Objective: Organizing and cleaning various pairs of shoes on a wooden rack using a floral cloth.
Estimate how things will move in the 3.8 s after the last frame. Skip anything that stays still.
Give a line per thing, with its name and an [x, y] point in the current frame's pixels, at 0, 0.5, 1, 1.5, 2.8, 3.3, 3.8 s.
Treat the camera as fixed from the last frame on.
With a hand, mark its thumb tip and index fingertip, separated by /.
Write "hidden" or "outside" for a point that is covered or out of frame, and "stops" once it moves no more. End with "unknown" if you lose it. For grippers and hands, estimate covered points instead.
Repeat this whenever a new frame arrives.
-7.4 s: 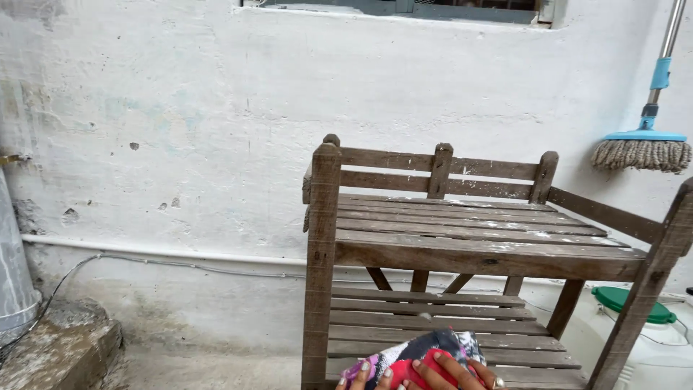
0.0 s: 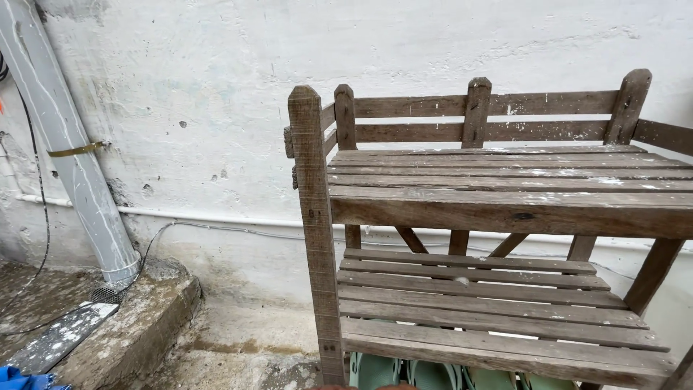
floral cloth: hidden [419, 358] [399, 362] [430, 301] [488, 276] [480, 267] [473, 259]
left hand: [362, 386]/[360, 371] [408, 370]/[405, 350] [417, 372]/[414, 354] [431, 308]/[426, 297] [462, 281]/[465, 266] [468, 231]/[469, 218] [456, 276]/[471, 258]

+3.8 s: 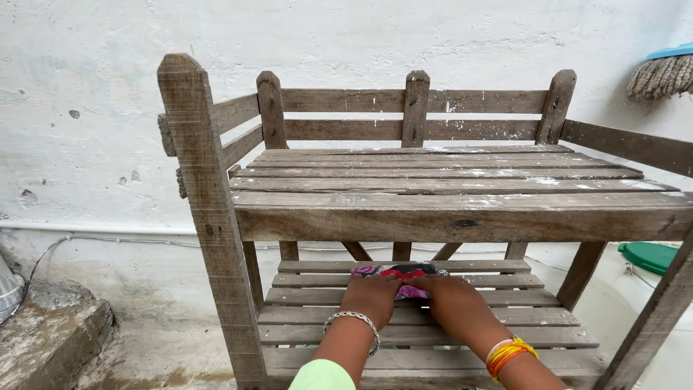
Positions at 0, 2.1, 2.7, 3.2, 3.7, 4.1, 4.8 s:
floral cloth: [402, 277] outside outside outside [404, 384] [395, 385] outside
left hand: [385, 296]/[401, 275] outside/[333, 381] outside outside outside/[360, 326] outside/[388, 354] outside
right hand: [431, 301]/[406, 276] outside outside outside outside/[402, 358] outside/[406, 377] outside

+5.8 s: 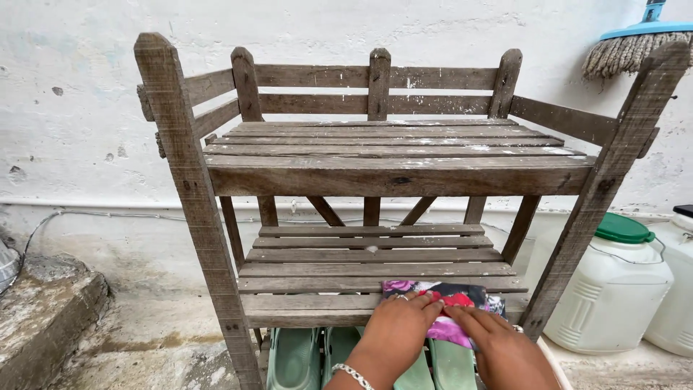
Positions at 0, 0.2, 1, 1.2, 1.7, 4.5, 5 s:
floral cloth: [446, 309] [420, 325] [318, 379] [320, 386] [314, 347] outside outside
pair of green strapped sandals: [317, 358] [317, 358] [317, 358] [317, 358] [302, 359] outside outside
left hand: [417, 315]/[435, 292] [388, 325]/[407, 309] [299, 383]/[313, 354] [296, 386]/[309, 361] [289, 356]/[300, 333] outside outside
right hand: [488, 342]/[452, 296] [460, 354]/[421, 300] outside/[332, 351] outside/[329, 356] [321, 355]/[336, 320] unknown

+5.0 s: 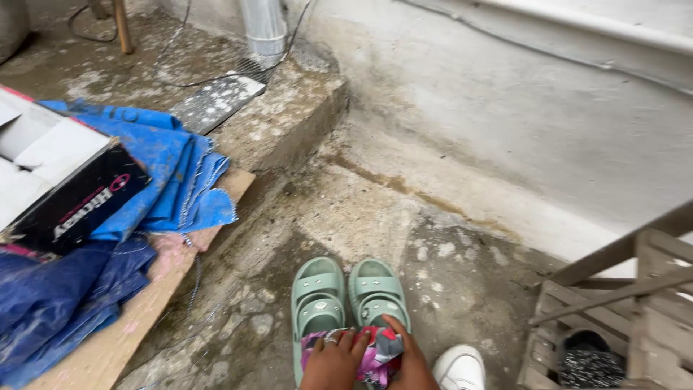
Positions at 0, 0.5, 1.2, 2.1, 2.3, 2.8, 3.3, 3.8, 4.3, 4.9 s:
floral cloth: [370, 353] outside outside hidden hidden [497, 326] outside outside outside outside
pair of green strapped sandals: [349, 309] [404, 329] stops
pair of green slides with beige straps: outside outside outside hidden hidden [490, 310] [495, 322] stops
left hand: [356, 364]/[365, 340] outside outside unknown
right hand: [379, 374]/[392, 317] outside outside unknown

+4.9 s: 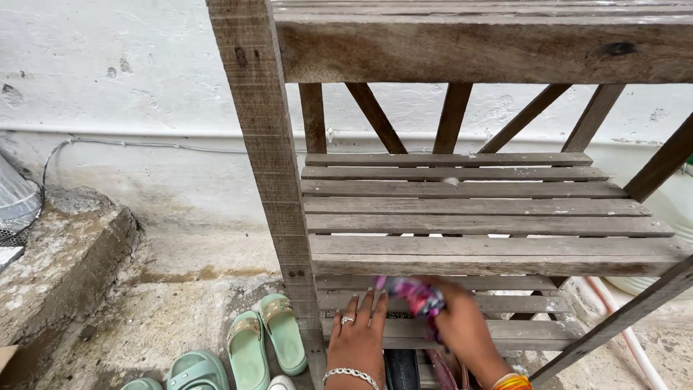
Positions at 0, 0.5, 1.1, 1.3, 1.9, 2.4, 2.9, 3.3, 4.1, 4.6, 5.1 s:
floral cloth: [415, 295] [398, 340] [412, 339] [396, 325] [337, 290] [353, 309] [358, 292] [399, 277] [397, 268] [478, 288] [535, 326]
left hand: [377, 351]/[378, 289] [371, 341]/[378, 297] [378, 331]/[379, 327] [380, 330]/[379, 319] [384, 311]/[340, 270] [376, 324]/[337, 293] [364, 317]/[347, 288] [397, 287]/[377, 261] [384, 265]/[380, 256] [462, 291]/[457, 285] [502, 329]/[504, 325]
right hand: [434, 317]/[409, 291] [410, 337]/[386, 310] [440, 360]/[435, 300] [406, 343]/[389, 299] [354, 293]/[340, 281] [375, 293]/[368, 285] [390, 292]/[354, 285] [417, 285]/[388, 264] [416, 263]/[409, 257] [509, 294]/[491, 278] [565, 343]/[539, 337]

